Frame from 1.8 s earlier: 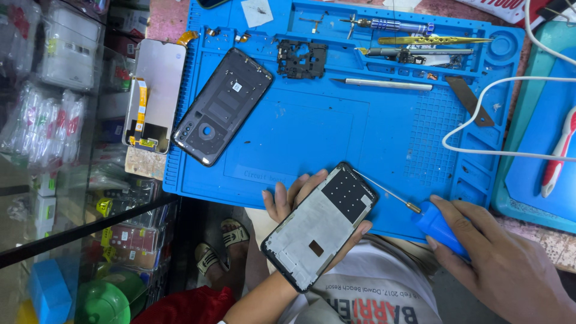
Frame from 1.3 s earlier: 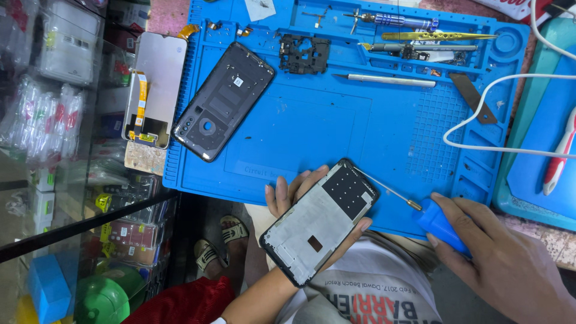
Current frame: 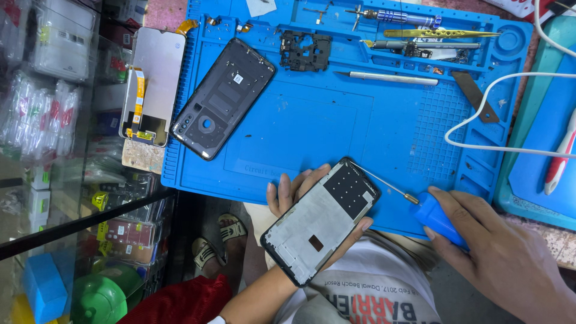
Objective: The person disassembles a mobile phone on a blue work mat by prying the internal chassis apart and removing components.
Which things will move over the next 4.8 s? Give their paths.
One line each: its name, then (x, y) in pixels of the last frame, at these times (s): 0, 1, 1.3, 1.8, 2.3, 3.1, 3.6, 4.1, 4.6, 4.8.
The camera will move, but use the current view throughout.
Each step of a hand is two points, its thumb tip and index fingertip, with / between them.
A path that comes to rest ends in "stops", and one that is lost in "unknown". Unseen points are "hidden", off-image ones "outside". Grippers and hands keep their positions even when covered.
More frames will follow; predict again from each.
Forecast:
phone chassis with silver plate: (320, 222) (294, 160) (302, 146) (307, 156) (308, 149) stops
blue rotary tool with thin metal rod: (431, 213) (433, 204) (445, 221) (444, 216) (445, 211) (443, 209) (429, 200) stops
left hand: (370, 225)/(336, 176) (328, 181)/(291, 125) (322, 173)/(322, 152) (330, 166)/(325, 151) (321, 161)/(318, 146) (322, 160)/(317, 145) (321, 157)/(316, 141) stops
right hand: (435, 240)/(436, 192) (435, 231)/(438, 184) (445, 246)/(450, 197) (445, 243)/(451, 195) (445, 237)/(451, 189) (444, 235)/(451, 187) (428, 225)/(436, 177) stops

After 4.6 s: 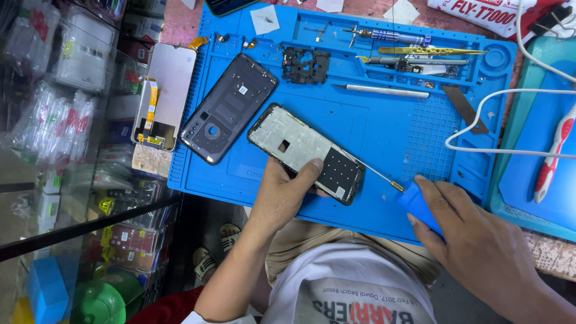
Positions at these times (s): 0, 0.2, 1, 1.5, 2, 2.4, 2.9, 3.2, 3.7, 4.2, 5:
phone chassis with silver plate: (307, 153) (306, 152) (317, 156) (313, 155) (316, 156) (315, 155) (316, 155) (315, 155) (319, 159) (321, 163) (325, 162)
blue rotary tool with thin metal rod: (415, 202) (417, 203) (424, 217) (423, 214) (414, 198) (405, 181) (396, 169) (392, 165) (407, 190) (408, 207) (396, 195)
left hand: (318, 161)/(315, 147) (318, 161)/(316, 146) (322, 161)/(301, 132) (319, 160)/(298, 131) (320, 162)/(300, 131) (320, 161)/(301, 131) (320, 162)/(299, 129) (319, 160)/(300, 128) (317, 161)/(274, 109) (320, 167)/(261, 119) (326, 164)/(271, 117)
right hand: (416, 226)/(421, 179) (417, 227)/(423, 180) (426, 243)/(428, 195) (427, 239)/(430, 192) (416, 223)/(420, 179) (408, 205)/(411, 160) (397, 195)/(404, 149) (393, 191)/(399, 146) (407, 215)/(415, 171) (409, 233)/(417, 189) (399, 223)/(409, 180)

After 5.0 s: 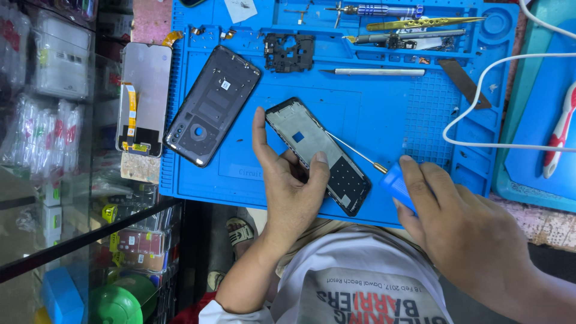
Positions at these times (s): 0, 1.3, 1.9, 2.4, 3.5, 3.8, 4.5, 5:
phone chassis with silver plate: (319, 155) (318, 156) (312, 152) (312, 153) (314, 155) (315, 154) (323, 176) (330, 173)
blue rotary tool with thin metal rod: (397, 183) (432, 225) (427, 214) (420, 199) (415, 180) (414, 176) (435, 183) (436, 198)
left hand: (320, 157)/(258, 112) (317, 155)/(258, 111) (305, 154)/(257, 100) (304, 155)/(257, 100) (306, 156)/(260, 102) (307, 158)/(260, 102) (338, 198)/(320, 140) (325, 250)/(336, 142)
right hand: (402, 212)/(411, 166) (433, 248)/(446, 201) (429, 238)/(434, 191) (424, 225)/(428, 177) (418, 206)/(422, 157) (417, 201)/(422, 151) (437, 208)/(444, 159) (438, 226)/(442, 169)

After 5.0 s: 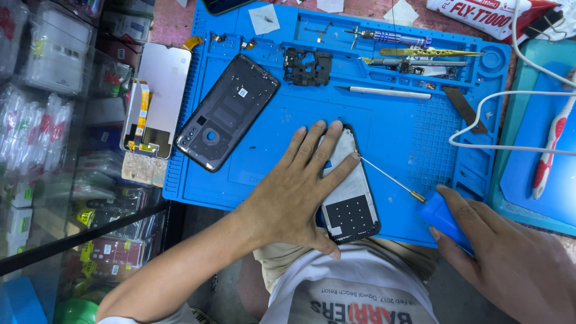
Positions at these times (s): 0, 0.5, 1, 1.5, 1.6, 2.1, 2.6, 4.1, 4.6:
phone chassis with silver plate: (346, 184) (352, 187) (353, 186) (353, 187) (354, 187) (354, 188) (354, 188) (359, 186) (364, 186)
blue rotary tool with thin metal rod: (437, 212) (440, 216) (439, 215) (439, 216) (443, 219) (435, 210) (433, 206) (449, 217) (477, 238)
left hand: (337, 259)/(353, 155) (358, 263)/(358, 164) (361, 259)/(359, 162) (360, 260)/(359, 163) (359, 260)/(358, 164) (361, 260)/(357, 158) (361, 259)/(356, 157) (369, 259)/(352, 152) (376, 250)/(352, 143)
right hand: (439, 239)/(443, 186) (442, 244)/(447, 194) (440, 240)/(447, 191) (440, 243)/(445, 194) (443, 247)/(449, 193) (437, 236)/(444, 187) (438, 232)/(446, 185) (449, 236)/(455, 193) (473, 258)/(481, 212)

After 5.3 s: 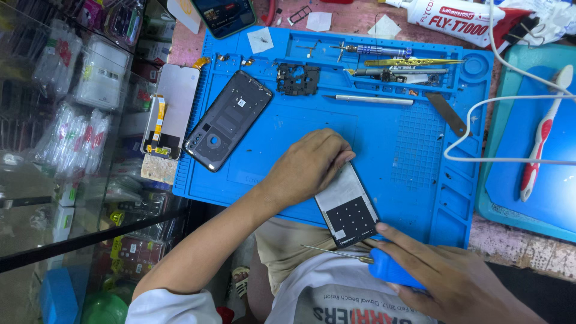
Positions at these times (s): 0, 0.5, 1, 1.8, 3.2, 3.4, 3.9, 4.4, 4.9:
phone chassis with silver plate: (342, 193) (340, 188) (339, 191) (340, 194) (342, 197) (344, 197) (332, 179) stops
blue rotary tool with thin metal rod: (387, 267) (435, 246) (430, 236) (414, 205) (413, 193) (410, 184) (427, 285) outside (389, 320)
left hand: (352, 161)/(343, 154) (321, 227)/(327, 163) (334, 243)/(342, 210) (337, 244)/(347, 208) (336, 246)/(349, 212) (337, 247)/(351, 213) (336, 254)/(335, 220) outside (263, 317)/(273, 310)
right hand: (400, 294)/(384, 244) (440, 275)/(440, 221) (436, 264)/(442, 215) (416, 225)/(422, 182) (417, 216)/(418, 171) (414, 208)/(417, 163) (437, 309)/(439, 265) outside/(430, 310) outside/(396, 300)

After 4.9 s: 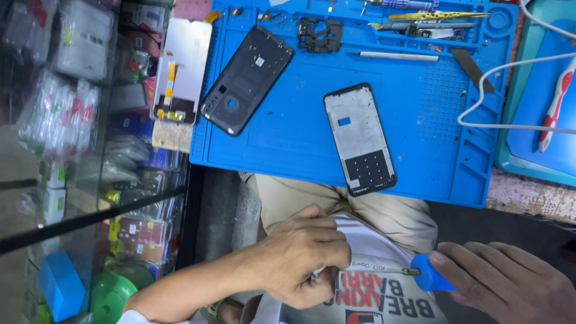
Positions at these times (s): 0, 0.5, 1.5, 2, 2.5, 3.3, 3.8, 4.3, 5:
phone chassis with silver plate: (359, 140) (359, 140) (417, 93) (372, 115) (317, 92) (314, 95) (424, 142) (385, 127) (319, 101)
blue rotary tool with thin metal rod: (428, 273) (490, 184) (457, 163) (444, 164) (414, 194) (419, 186) hidden hidden (431, 178)
left hand: (319, 277)/(329, 269) (296, 186)/(275, 181) (470, 146)/(438, 80) (377, 102)/(371, 86) (285, 70)/(328, 54) (281, 78)/(333, 64) (378, 129)/(407, 123) unknown
right hand: (454, 291)/(438, 254) (485, 200)/(508, 164) (467, 166)/(444, 146) (450, 176)/(429, 148) (409, 214)/(414, 169) (413, 202)/(423, 163) (344, 203)/(335, 171) (317, 202)/(307, 172) (432, 198)/(435, 153)

